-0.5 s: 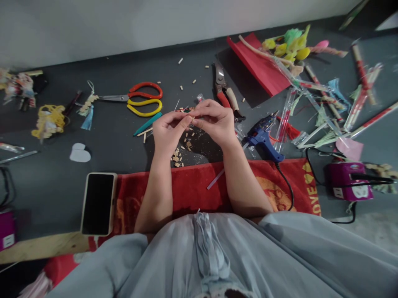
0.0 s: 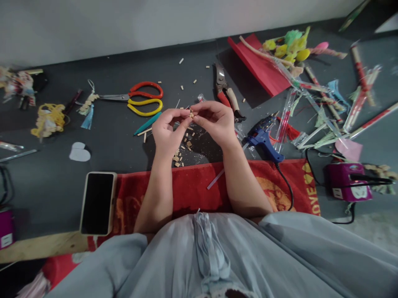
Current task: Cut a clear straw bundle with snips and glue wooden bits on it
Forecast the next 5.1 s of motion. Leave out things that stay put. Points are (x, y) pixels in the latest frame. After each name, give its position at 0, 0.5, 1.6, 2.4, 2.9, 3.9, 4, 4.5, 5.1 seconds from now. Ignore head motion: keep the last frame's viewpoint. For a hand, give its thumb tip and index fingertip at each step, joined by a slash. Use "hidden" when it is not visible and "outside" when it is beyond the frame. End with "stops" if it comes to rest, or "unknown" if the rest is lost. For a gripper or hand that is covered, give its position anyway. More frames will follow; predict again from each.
small glued wooden piece: (192, 115) (192, 116) (192, 116) (192, 112) (189, 116) (182, 113) (183, 113) (189, 116) (189, 116)
left hand: (193, 118)/(190, 114) (192, 118)/(191, 117) (192, 119)/(190, 120) (191, 113)/(190, 114) (188, 119)/(188, 118) (180, 109)/(177, 116) (180, 109)/(178, 113) (188, 115)/(187, 111) (189, 116)/(189, 111)
right hand: (191, 119)/(190, 110) (191, 119)/(191, 114) (192, 118)/(192, 117) (193, 112)/(188, 112) (190, 116)/(188, 116) (192, 125)/(191, 124) (190, 122)/(191, 120) (189, 117)/(187, 116) (189, 117)/(189, 118)

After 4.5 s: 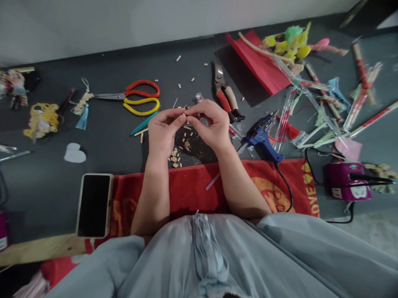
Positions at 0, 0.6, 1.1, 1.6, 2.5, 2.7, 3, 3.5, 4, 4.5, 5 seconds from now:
small glued wooden piece: (186, 116) (186, 116) (187, 118) (187, 115) (186, 117) (187, 117) (187, 115) (185, 112) (187, 114) (189, 114) (179, 110)
left hand: (185, 115)/(184, 110) (186, 115)/(186, 111) (188, 117)/(187, 115) (186, 116)/(187, 111) (188, 118)/(185, 114) (188, 118)/(185, 114) (188, 116)/(185, 112) (186, 112)/(184, 109) (189, 115)/(187, 112) (192, 116)/(190, 113) (177, 110)/(177, 104)
right hand: (186, 117)/(184, 116) (186, 117)/(187, 118) (187, 118)/(187, 120) (187, 117)/(189, 117) (187, 119)/(188, 120) (187, 120)/(189, 121) (188, 117)/(190, 120) (187, 115)/(187, 117) (189, 116)/(190, 119) (191, 118)/(193, 122) (191, 120)/(193, 125)

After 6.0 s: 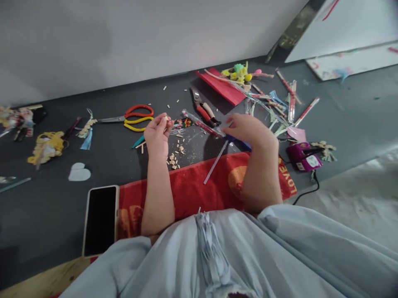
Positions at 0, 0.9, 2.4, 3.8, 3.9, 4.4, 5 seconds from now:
blue hot glue gun: (235, 138) (251, 123) (201, 124) (204, 124) (205, 125) (214, 125) (233, 138)
right hand: (222, 130)/(225, 127) (248, 134)/(250, 134) (201, 131)/(199, 143) (205, 132)/(202, 143) (204, 133)/(202, 143) (211, 138)/(212, 137) (239, 144)/(237, 134)

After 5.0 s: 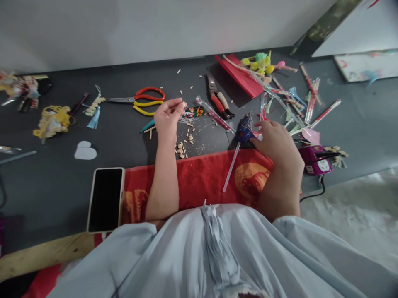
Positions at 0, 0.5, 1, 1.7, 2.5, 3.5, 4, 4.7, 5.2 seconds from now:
small glued wooden piece: (184, 104) (183, 104) (183, 104) (189, 105) (196, 107) (196, 108) (197, 109) stops
left hand: (184, 102)/(180, 100) (183, 102)/(180, 100) (183, 103)/(180, 101) (190, 104)/(184, 99) (196, 109)/(191, 105) (196, 110)/(191, 103) (198, 110)/(194, 106) (200, 112)/(196, 111) (201, 113)/(198, 111)
right hand: (251, 139)/(250, 128) (192, 131)/(191, 131) (191, 130)/(189, 132) (196, 119)/(198, 119) (199, 109)/(200, 112) (196, 109)/(198, 109) (197, 111)/(196, 109) stops

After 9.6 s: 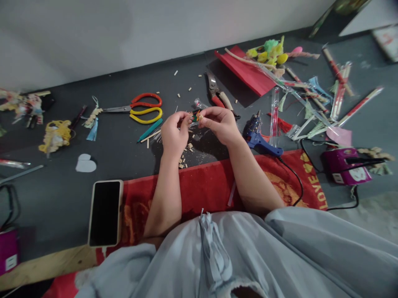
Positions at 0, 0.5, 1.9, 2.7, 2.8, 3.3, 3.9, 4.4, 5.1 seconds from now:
left hand: (190, 116)/(191, 118) (195, 118)/(192, 117) (172, 107)/(170, 114) (177, 109)/(174, 114) (177, 111)/(170, 115) (196, 117)/(193, 118) (198, 119)/(195, 121) (198, 119)/(195, 117) (198, 120)/(197, 118)

